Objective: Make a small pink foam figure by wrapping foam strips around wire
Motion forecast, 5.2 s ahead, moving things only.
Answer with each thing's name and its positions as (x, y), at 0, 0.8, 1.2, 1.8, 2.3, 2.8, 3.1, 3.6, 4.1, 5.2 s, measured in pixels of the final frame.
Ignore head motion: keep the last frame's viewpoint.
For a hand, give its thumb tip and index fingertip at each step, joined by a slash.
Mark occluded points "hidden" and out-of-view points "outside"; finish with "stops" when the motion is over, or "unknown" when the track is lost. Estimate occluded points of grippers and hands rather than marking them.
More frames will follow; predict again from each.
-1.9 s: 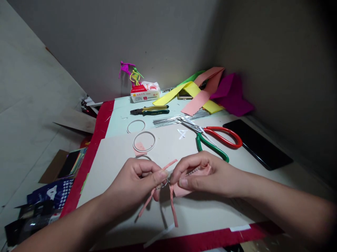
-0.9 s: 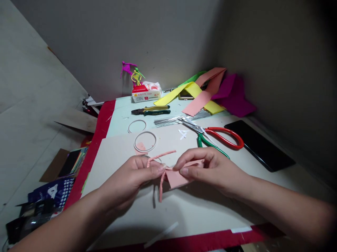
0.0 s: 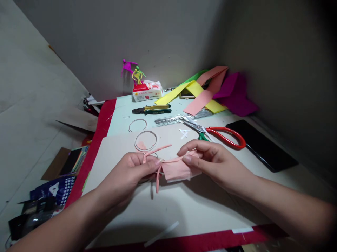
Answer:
pink foam and wire figure: (165, 166) (170, 165) (167, 165) (181, 195) (179, 188) (164, 167) (162, 173) (167, 176) (169, 179) (173, 181)
left hand: (166, 161)/(165, 175) (172, 165)/(164, 182) (168, 164)/(165, 178) (184, 198)/(176, 216) (182, 186)/(173, 203) (160, 162)/(166, 164) (167, 166)/(169, 172) (177, 174)/(175, 188) (179, 194)/(180, 209) (174, 190)/(164, 203)
right hand: (182, 158)/(179, 158) (182, 156)/(181, 162) (182, 161)/(178, 164) (183, 174)/(173, 176) (180, 162)/(173, 166) (190, 156)/(173, 150) (185, 175)/(174, 170) (186, 176)/(179, 181) (182, 175)/(184, 178) (173, 183)/(177, 177)

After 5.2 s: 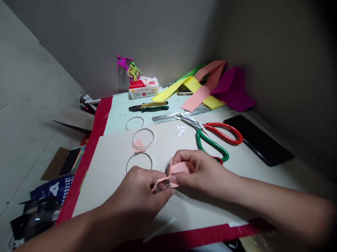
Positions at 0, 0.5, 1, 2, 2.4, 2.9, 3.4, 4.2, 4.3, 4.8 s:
pink foam and wire figure: (170, 178) (173, 181) (178, 191) (154, 161) (157, 163) (162, 166) (163, 166) (159, 160) (162, 164) (165, 175)
left hand: (171, 187)/(161, 200) (173, 190)/(175, 167) (170, 194)/(188, 188) (159, 164)/(161, 164) (165, 168)/(167, 165) (170, 168)/(171, 170) (166, 165)/(161, 179) (156, 154)/(158, 157) (160, 156)/(161, 160) (175, 173)/(172, 196)
right hand: (169, 181)/(174, 174) (174, 188)/(176, 173) (172, 194)/(173, 172) (185, 144)/(179, 146) (186, 160)/(178, 163) (179, 165)/(172, 171) (175, 163)/(173, 167) (186, 149)/(175, 130) (185, 155)/(175, 148) (181, 187)/(175, 179)

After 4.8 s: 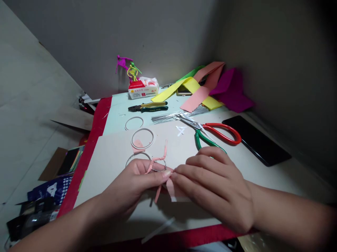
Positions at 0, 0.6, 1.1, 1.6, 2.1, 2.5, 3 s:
pink foam and wire figure: (164, 175) (168, 176) (169, 175) (173, 179) (178, 189) (173, 188) (155, 161)
left hand: (174, 173)/(171, 196) (176, 185)/(177, 205) (177, 185)/(174, 203) (174, 185)/(178, 180) (172, 179)/(182, 160) (180, 193)/(189, 190) (167, 164)/(168, 166)
right hand: (180, 188)/(174, 180) (187, 172)/(175, 177) (179, 174)/(178, 176) (175, 181)/(177, 169) (173, 188)/(177, 171) (172, 190)/(171, 178) (183, 161)/(177, 164)

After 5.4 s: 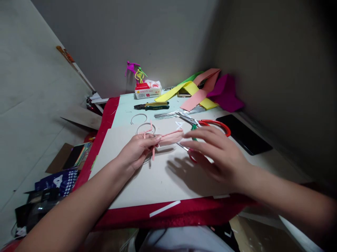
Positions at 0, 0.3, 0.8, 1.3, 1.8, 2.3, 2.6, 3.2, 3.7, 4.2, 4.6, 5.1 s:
pink foam and wire figure: (161, 139) (159, 142) (161, 143) (163, 145) (164, 147) (166, 149) (167, 150) (175, 155) (180, 163) (175, 159) (170, 148) (172, 152)
left hand: (163, 139)/(158, 141) (168, 141)/(166, 143) (165, 141)/(162, 143) (169, 146)/(166, 149) (172, 155)/(174, 157) (174, 159)/(176, 166) (176, 157)/(176, 164) (173, 158)/(177, 157) (171, 157)/(182, 148) (170, 156)/(182, 157) (163, 151)/(176, 146) (167, 157)/(178, 150)
right hand: (194, 153)/(181, 147) (171, 136)/(171, 139) (185, 141)/(167, 130) (179, 143)/(173, 144) (177, 144)/(175, 149) (174, 147)/(172, 151) (173, 148)/(173, 153) (173, 153)/(177, 157) (175, 159)/(181, 160) (176, 135)/(175, 149) (180, 133)/(179, 130) (180, 133)/(180, 132)

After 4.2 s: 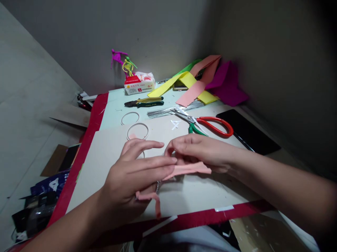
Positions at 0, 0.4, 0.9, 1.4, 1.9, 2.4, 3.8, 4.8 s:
pink foam and wire figure: (167, 177) (161, 160) (165, 165) (149, 153) (156, 151) (154, 149) (158, 159) (167, 169)
left hand: (161, 175)/(177, 174) (153, 164)/(168, 159) (158, 171)/(172, 162) (155, 156)/(162, 156) (156, 152)/(159, 162) (156, 147)/(156, 154) (171, 167)/(165, 181) (175, 169)/(172, 182)
right hand: (168, 145)/(168, 161) (174, 141)/(173, 135) (174, 140)/(174, 139) (185, 124)/(178, 127) (171, 142)/(173, 146) (175, 140)/(163, 126) (170, 160)/(169, 164) (166, 167)/(170, 167)

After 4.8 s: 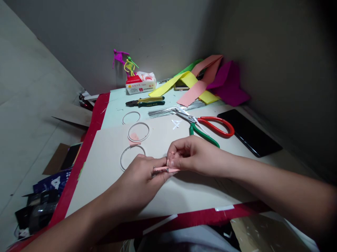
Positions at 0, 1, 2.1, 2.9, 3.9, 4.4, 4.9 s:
pink foam and wire figure: (167, 168) (171, 174) (151, 147) (158, 156) (161, 156) (170, 171) (160, 160)
left hand: (175, 168)/(173, 181) (167, 172)/(186, 170) (162, 147)/(160, 148) (163, 141)/(174, 161) (173, 161)/(173, 156) (167, 167)/(181, 163) (168, 161)/(175, 164)
right hand: (167, 165)/(171, 166) (173, 171)/(170, 167) (178, 138)/(166, 131) (172, 148)/(174, 152) (168, 156)/(177, 161) (174, 167)/(177, 169) (169, 156)/(173, 158)

